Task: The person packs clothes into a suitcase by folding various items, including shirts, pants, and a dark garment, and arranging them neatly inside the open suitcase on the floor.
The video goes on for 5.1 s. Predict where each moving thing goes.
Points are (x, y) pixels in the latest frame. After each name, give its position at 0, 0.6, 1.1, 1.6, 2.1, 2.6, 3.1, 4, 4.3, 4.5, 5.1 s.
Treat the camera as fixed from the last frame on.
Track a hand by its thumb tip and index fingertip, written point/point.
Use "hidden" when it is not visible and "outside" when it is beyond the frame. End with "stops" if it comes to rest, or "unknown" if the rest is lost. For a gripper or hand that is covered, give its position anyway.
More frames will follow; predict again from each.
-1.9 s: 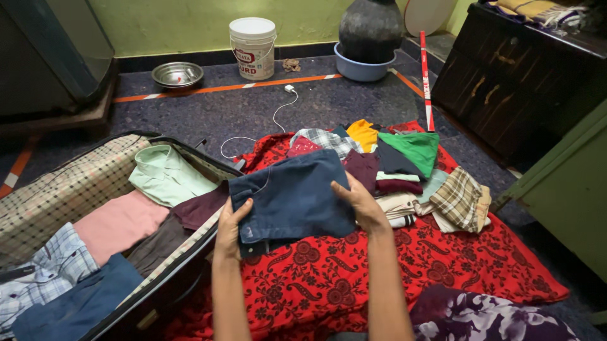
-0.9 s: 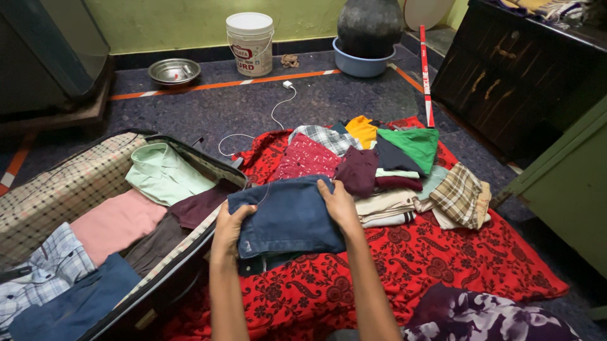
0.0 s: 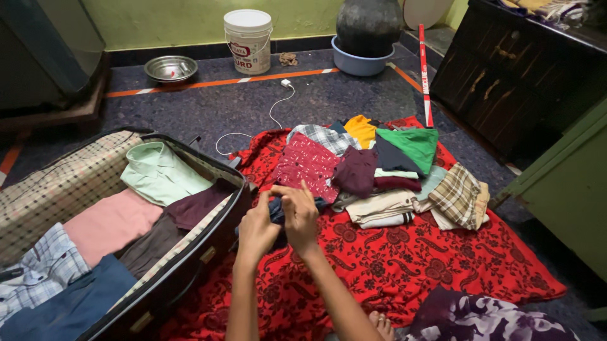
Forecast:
folded dark navy pants: (281, 214) (260, 219) (281, 220) (257, 266) (222, 211) (133, 196) (155, 246) (146, 252) (150, 255) (150, 254) (154, 249)
left hand: (279, 215)/(272, 188) (254, 218)/(244, 186) (190, 192)/(144, 181) (218, 206)/(223, 187) (169, 195)/(174, 194) (111, 205)/(80, 195) (161, 281)/(107, 282) (146, 299)/(119, 247) (147, 300)/(122, 250) (147, 298)/(122, 248) (148, 294)/(131, 252)
right hand: (291, 196)/(278, 191) (284, 201)/(279, 194) (282, 213)/(295, 197) (254, 245)/(240, 214) (270, 196)/(250, 193) (171, 205)/(176, 184) (198, 242)/(191, 201) (176, 235)/(154, 226) (178, 234)/(163, 227) (179, 234)/(164, 227) (186, 258)/(165, 232)

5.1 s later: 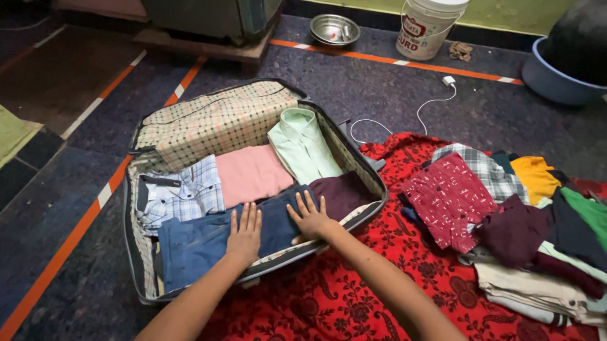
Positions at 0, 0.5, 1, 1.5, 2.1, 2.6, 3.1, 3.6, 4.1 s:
left hand: (255, 254)/(257, 211) (267, 254)/(273, 217) (301, 164)/(292, 147) (306, 146)/(297, 124) (314, 166)/(303, 138) (332, 221)/(322, 184) (325, 216)/(315, 176) (271, 259)/(273, 214) (262, 256)/(255, 206)
right hand: (298, 242)/(289, 206) (295, 228)/(285, 208) (303, 164)/(302, 145) (300, 139)/(301, 119) (308, 160)/(308, 137) (332, 219)/(326, 185) (332, 219)/(325, 185) (292, 231)/(273, 206) (289, 233)/(273, 208)

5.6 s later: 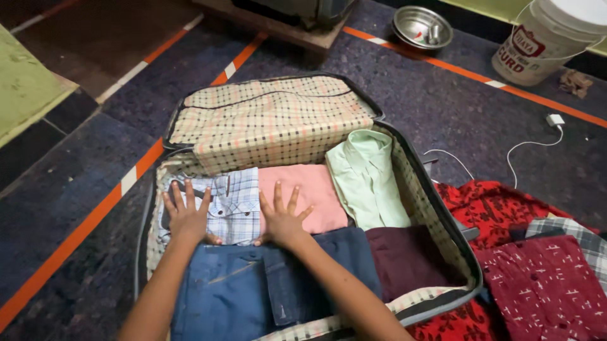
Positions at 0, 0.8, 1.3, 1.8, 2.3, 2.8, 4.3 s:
dark plum garment: outside outside outside outside outside outside (521, 316)
left hand: (219, 245)/(207, 187) (264, 185)/(261, 180) (203, 167)/(204, 168) (192, 166)/(187, 145) outside outside (481, 302)/(533, 316)
right hand: (256, 247)/(261, 192) (261, 237)/(258, 197) (296, 239)/(298, 210) outside outside outside outside

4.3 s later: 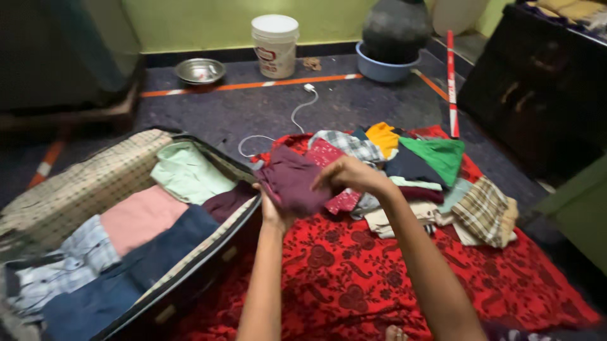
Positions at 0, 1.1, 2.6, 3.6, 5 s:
dark plum garment: (292, 180) (297, 219) (319, 283) (299, 284) (295, 286)
left hand: (258, 182)/(292, 174) (296, 212)/(295, 196) (276, 290)/(264, 285) (261, 268)/(263, 266) (258, 280)/(249, 273)
right hand: (337, 185)/(319, 183) (307, 194)/(300, 182) (369, 258)/(366, 260) (330, 274)/(333, 271) (320, 277)/(323, 258)

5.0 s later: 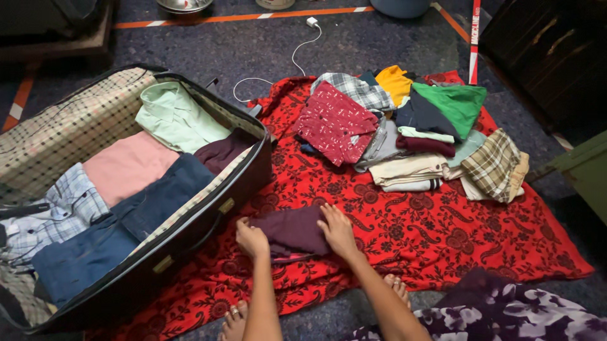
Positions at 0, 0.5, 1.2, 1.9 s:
left hand: (254, 225)/(245, 218) (302, 234)/(280, 213) stops
right hand: (317, 225)/(322, 206) (308, 213)/(307, 199) (310, 209)/(313, 197) (309, 224)/(319, 217)

